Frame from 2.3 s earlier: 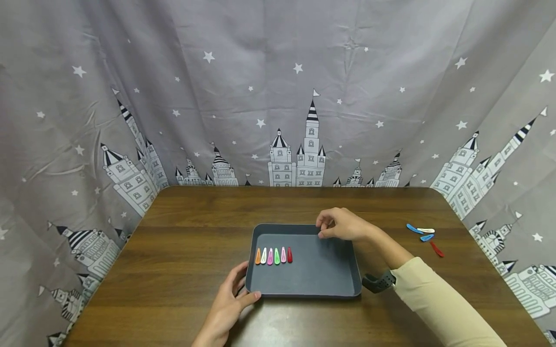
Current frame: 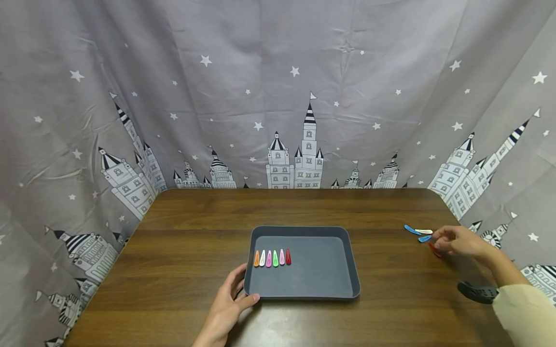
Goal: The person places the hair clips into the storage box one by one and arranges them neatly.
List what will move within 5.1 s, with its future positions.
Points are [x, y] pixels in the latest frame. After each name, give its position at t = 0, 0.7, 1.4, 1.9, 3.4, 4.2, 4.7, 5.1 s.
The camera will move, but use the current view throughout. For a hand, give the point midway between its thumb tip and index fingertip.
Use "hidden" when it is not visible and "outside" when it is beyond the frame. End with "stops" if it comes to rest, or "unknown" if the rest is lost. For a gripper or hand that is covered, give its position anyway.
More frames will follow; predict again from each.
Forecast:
red snap hair clip: [434, 251] [431, 245] [421, 233] [402, 232] [345, 230] [324, 233] [316, 235] [309, 241]
right hand: [423, 242] [422, 248] [409, 239] [391, 235] [333, 228] [313, 231] [304, 233] [296, 237]

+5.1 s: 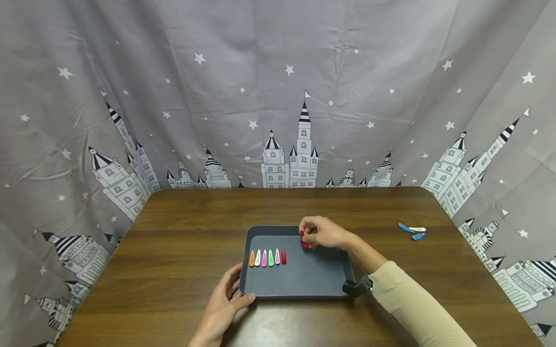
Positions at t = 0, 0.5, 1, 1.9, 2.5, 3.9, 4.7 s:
red snap hair clip: [304, 240] [295, 249] [290, 254] stops
right hand: [292, 237] [284, 245] [280, 250] [279, 251] [287, 242] [344, 224] [384, 221]

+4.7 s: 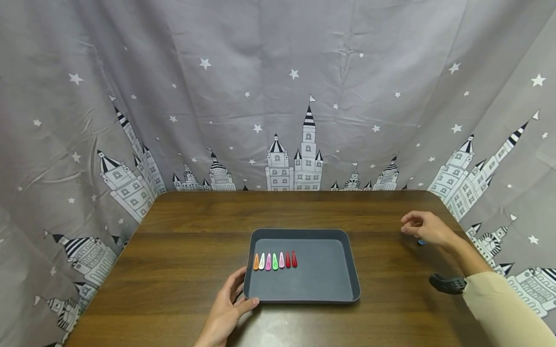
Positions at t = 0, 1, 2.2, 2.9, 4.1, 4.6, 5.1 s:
blue snap hair clip: [421, 242] [422, 239] [412, 234] [384, 232] [328, 238] [306, 252] [301, 260]
right hand: [389, 225] [412, 240] [403, 234] [374, 229] [318, 235] [295, 249] [290, 257]

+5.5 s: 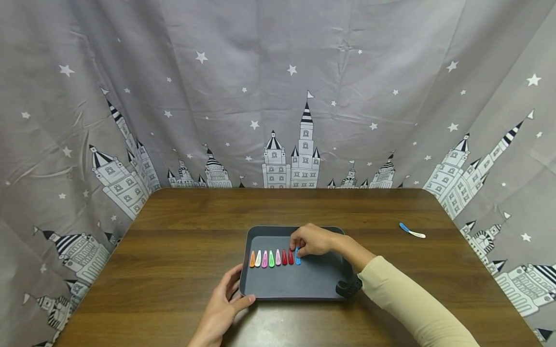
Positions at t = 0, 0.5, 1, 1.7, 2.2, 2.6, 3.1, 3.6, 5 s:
white snap hair clip: [417, 234] [417, 234] [417, 234] [417, 234] [417, 234] [417, 234] [415, 234] [414, 233] [386, 228]
right hand: [284, 253] [291, 247] [310, 237] [343, 227] [367, 221] [386, 222] [403, 230] [406, 235] [375, 228]

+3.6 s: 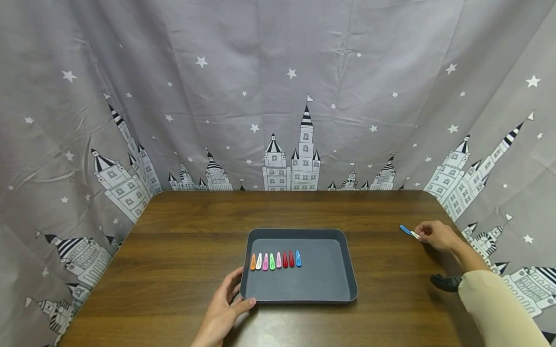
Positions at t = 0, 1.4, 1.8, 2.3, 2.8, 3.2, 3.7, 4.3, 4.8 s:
white snap hair clip: [415, 235] [387, 230] [369, 232] [354, 232] [333, 236] [320, 238] [308, 249] [306, 258] [304, 258]
right hand: [407, 237] [376, 230] [358, 232] [343, 230] [321, 234] [308, 237] [297, 247] [295, 254] [294, 253]

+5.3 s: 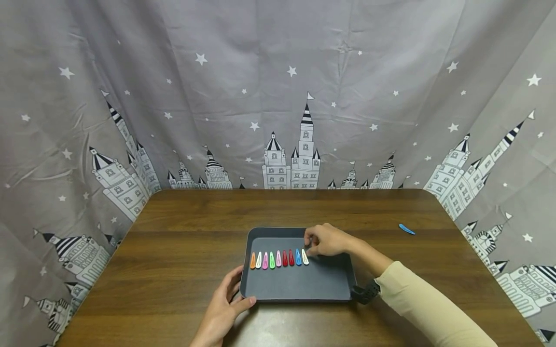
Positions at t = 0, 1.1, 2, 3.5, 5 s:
blue snap hair clip: [407, 228] [407, 228] [407, 228] [403, 230] [377, 223]
right hand: [297, 249] [340, 218] [384, 217] [395, 232] [365, 223]

